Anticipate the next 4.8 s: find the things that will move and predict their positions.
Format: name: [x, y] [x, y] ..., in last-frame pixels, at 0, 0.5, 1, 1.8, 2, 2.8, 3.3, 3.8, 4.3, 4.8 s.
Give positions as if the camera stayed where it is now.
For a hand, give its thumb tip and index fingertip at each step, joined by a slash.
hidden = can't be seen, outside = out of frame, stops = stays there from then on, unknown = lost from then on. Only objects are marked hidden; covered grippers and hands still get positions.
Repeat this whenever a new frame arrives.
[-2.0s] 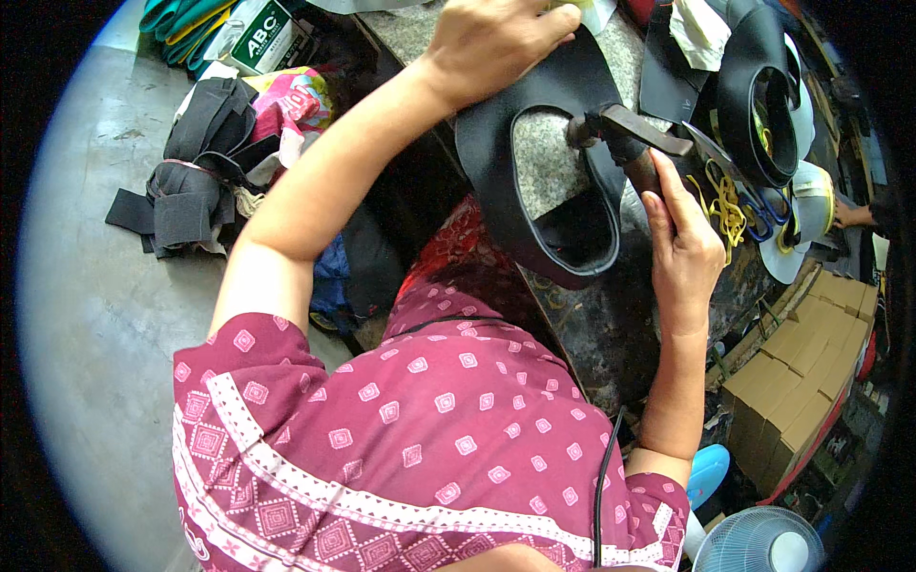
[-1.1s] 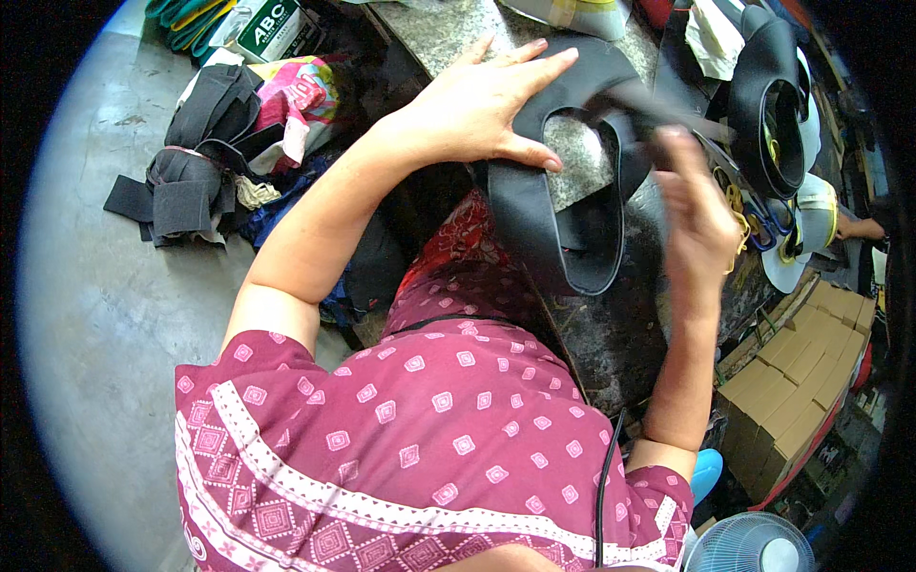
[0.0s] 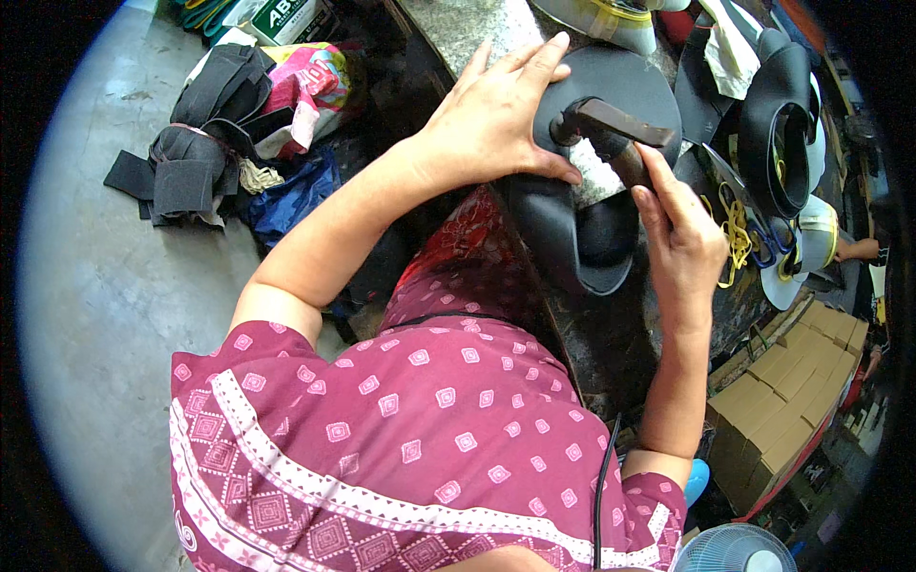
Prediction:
hammer with dark wooden handle: [615, 144] [656, 138] [715, 158] [661, 186] [697, 193] [693, 167] [669, 154] [643, 178] [651, 204] [666, 107]
black leather shoe upper: [594, 172] [587, 166] [577, 150] [575, 146] [582, 146] [588, 150] [589, 157] [595, 160] [597, 149] [598, 150]
left hand: [568, 177]/[564, 45] [557, 166]/[552, 63] [534, 103]/[556, 61] [566, 189]/[570, 78] [568, 189]/[569, 79] [541, 174]/[554, 80] [549, 203]/[559, 79] [547, 217]/[554, 92] [544, 220]/[560, 89] [541, 212]/[545, 109]
right hand: [632, 186]/[642, 137] [676, 179]/[689, 138] [699, 205]/[719, 170] [676, 225]/[695, 190] [672, 236]/[691, 204] [708, 215]/[722, 183] [680, 210]/[700, 168] [663, 224]/[682, 182] [644, 245]/[665, 204] [683, 142]/[693, 109]

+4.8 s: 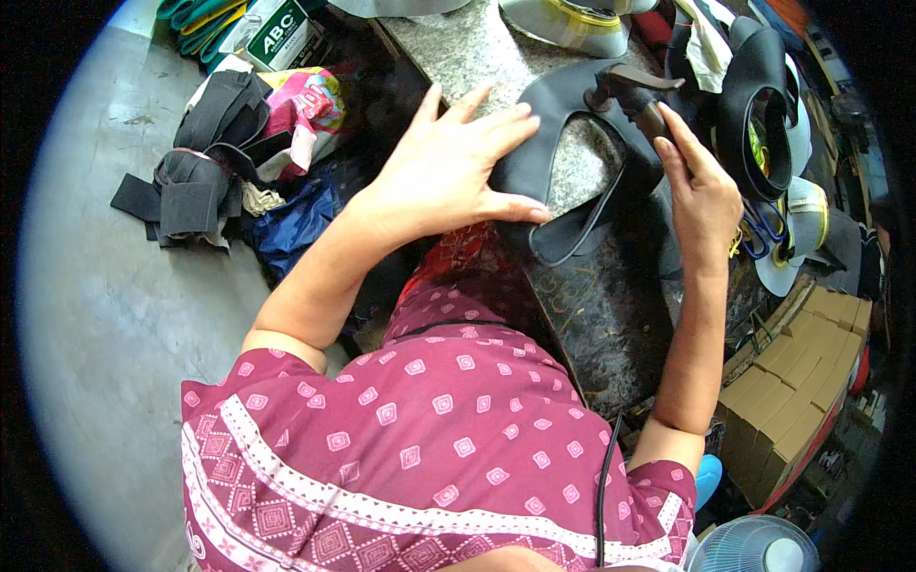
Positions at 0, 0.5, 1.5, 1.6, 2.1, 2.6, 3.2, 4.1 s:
hammer with dark wooden handle: [641, 106] [665, 132] [690, 167] [644, 172] [657, 165] [676, 269] [674, 281] [674, 281]
black leather shoe upper: [580, 154] [568, 167] [562, 172] [560, 170] [556, 163] [569, 173] [593, 181] [808, 167]
left hand: [530, 218]/[527, 119] [557, 170]/[548, 87] [554, 149]/[558, 89] [554, 150]/[557, 87] [537, 102]/[516, 57] [547, 101]/[527, 77] [579, 98]/[563, 41] [573, 99]/[579, 79]
right hand: [661, 138]/[668, 105] [680, 166]/[691, 132] [679, 204]/[695, 168] [659, 199]/[672, 162] [672, 207]/[685, 176] [680, 302]/[697, 278] [583, 342]/[601, 323] [739, 275]/[766, 260]

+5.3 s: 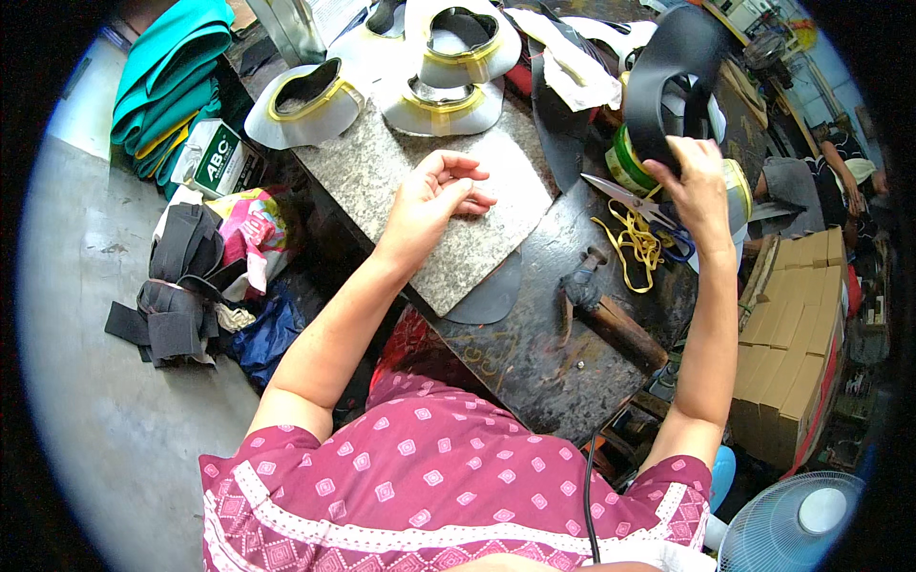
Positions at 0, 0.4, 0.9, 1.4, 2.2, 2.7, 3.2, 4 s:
black leather shoe upper: [673, 83] [668, 104] stops
white-lined shoe upper with yellow glued rim: [441, 106] [441, 106] [441, 106] [469, 124] [481, 180] [483, 178] [484, 194] [472, 202]
left hand: [468, 179]/[475, 165] [479, 182]/[484, 167] [429, 171]/[410, 140] [443, 76]/[423, 21] [511, 151]/[492, 98] [510, 237]/[490, 211] [503, 287]/[491, 259] [477, 239]/[475, 215]
right hand: [656, 157]/[673, 129] [649, 149]/[679, 107] [464, 143]/[459, 84] [477, 155]/[461, 95] [517, 239]/[515, 185] [513, 255]/[525, 235] [509, 291]/[499, 246] [511, 256]/[503, 243]

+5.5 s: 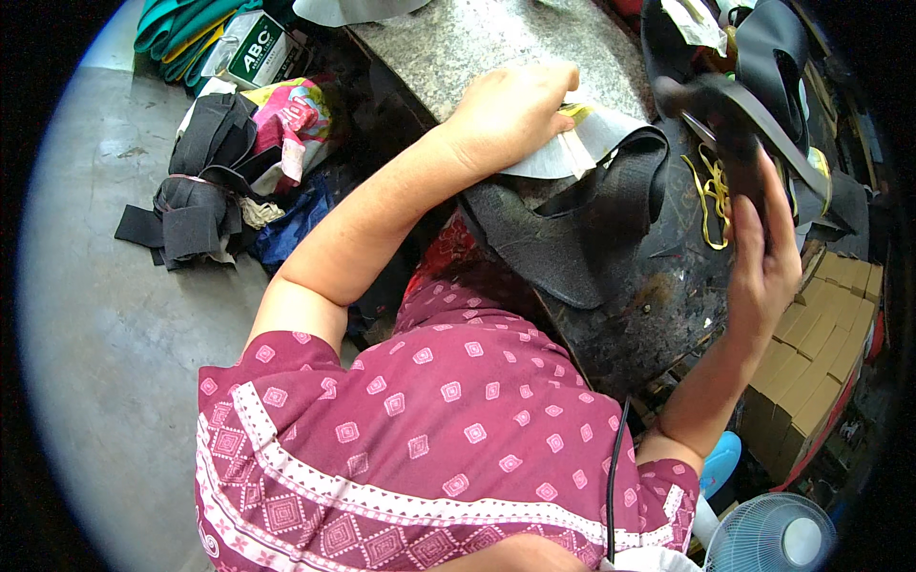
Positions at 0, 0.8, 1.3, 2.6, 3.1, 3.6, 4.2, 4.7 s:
hammer with dark wooden handle: [736, 143] [626, 140] [639, 141] [616, 151] [613, 160] [595, 159] [616, 155] [627, 151]
white-lined shoe upper with yellow glued rim: [575, 193] [564, 197] [574, 198] [565, 200] [564, 200] [555, 200] [563, 197] [564, 203]
left hand: [570, 122]/[564, 89] [556, 125]/[559, 105] [555, 133]/[556, 121] [548, 151]/[541, 136] [542, 141]/[543, 122] [529, 147]/[526, 136] [534, 145]/[529, 135] [543, 124]/[539, 114]
right hand: [741, 201]/[753, 156] [651, 171]/[654, 126] [664, 161]/[666, 115] [639, 169]/[645, 126] [634, 184]/[639, 137] [623, 178]/[623, 129] [645, 181]/[655, 132] [657, 175]/[664, 128]

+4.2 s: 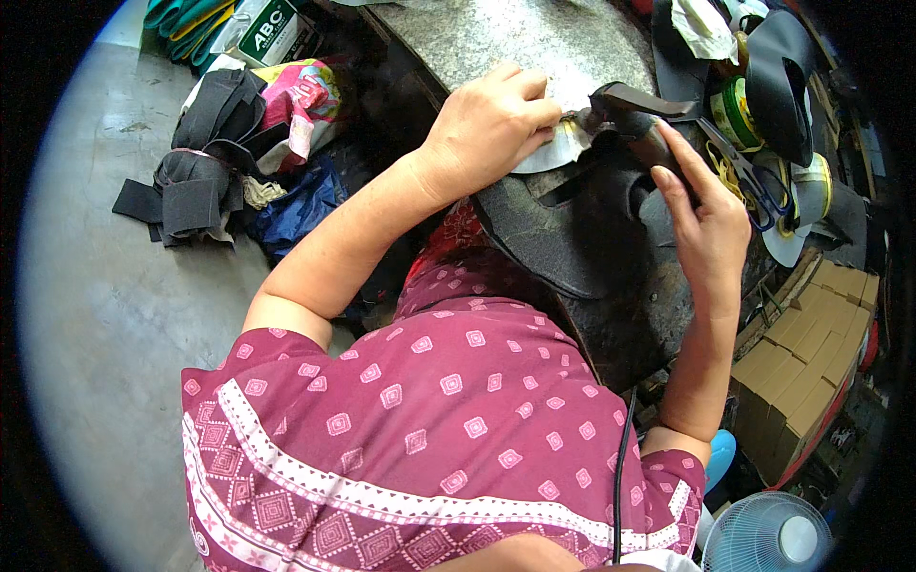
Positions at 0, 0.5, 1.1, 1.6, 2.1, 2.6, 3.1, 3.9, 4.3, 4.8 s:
hammer with dark wooden handle: [643, 136] [656, 135] [654, 133] [652, 128] [635, 125] [630, 123] [686, 99] [723, 125] [690, 68] [663, 113]
white-lined shoe upper with yellow glued rim: [577, 183] [576, 190] [587, 181] [586, 180] [584, 177] [583, 177] [595, 174] [597, 255] [573, 145] [572, 159]
left hand: [550, 131]/[546, 120] [559, 111]/[555, 102] [559, 123]/[560, 113] [559, 123]/[559, 117] [548, 125]/[546, 114] [549, 134]/[549, 125] [553, 130]/[542, 109] [610, 216]/[598, 194] [568, 89]/[551, 79] [568, 100]/[570, 91]
right hand: [658, 171]/[669, 125] [670, 166]/[679, 121] [671, 165]/[680, 122] [666, 160]/[677, 112] [648, 159]/[655, 114] [644, 151]/[652, 105] [690, 151]/[696, 113] [688, 225]/[699, 149] [691, 110]/[702, 78] [669, 153]/[676, 110]

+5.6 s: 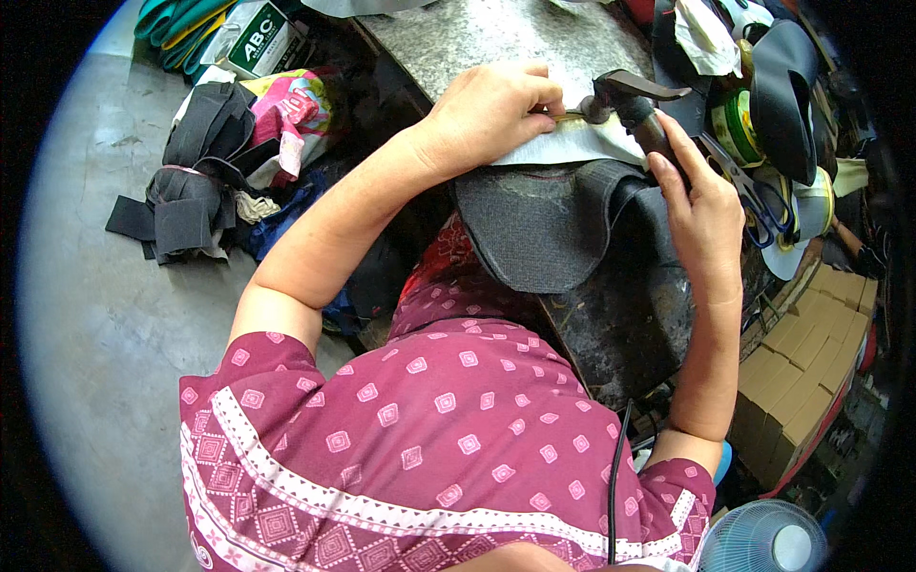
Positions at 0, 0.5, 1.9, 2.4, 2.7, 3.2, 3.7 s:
hammer with dark wooden handle: [644, 123] [640, 124] [659, 130] [677, 118] [642, 151] [623, 148] [640, 146]
left hand: [552, 123]/[552, 110] [550, 125]/[549, 116] [535, 129]/[522, 107] [564, 107]/[548, 93] [537, 128]/[540, 114] [535, 140]/[536, 131] [537, 133]/[529, 114]
right hand: [654, 157]/[662, 115] [648, 157]/[659, 109] [662, 161]/[675, 118] [680, 158]/[689, 114] [653, 186]/[666, 141] [630, 176]/[638, 126] [654, 185]/[665, 139]

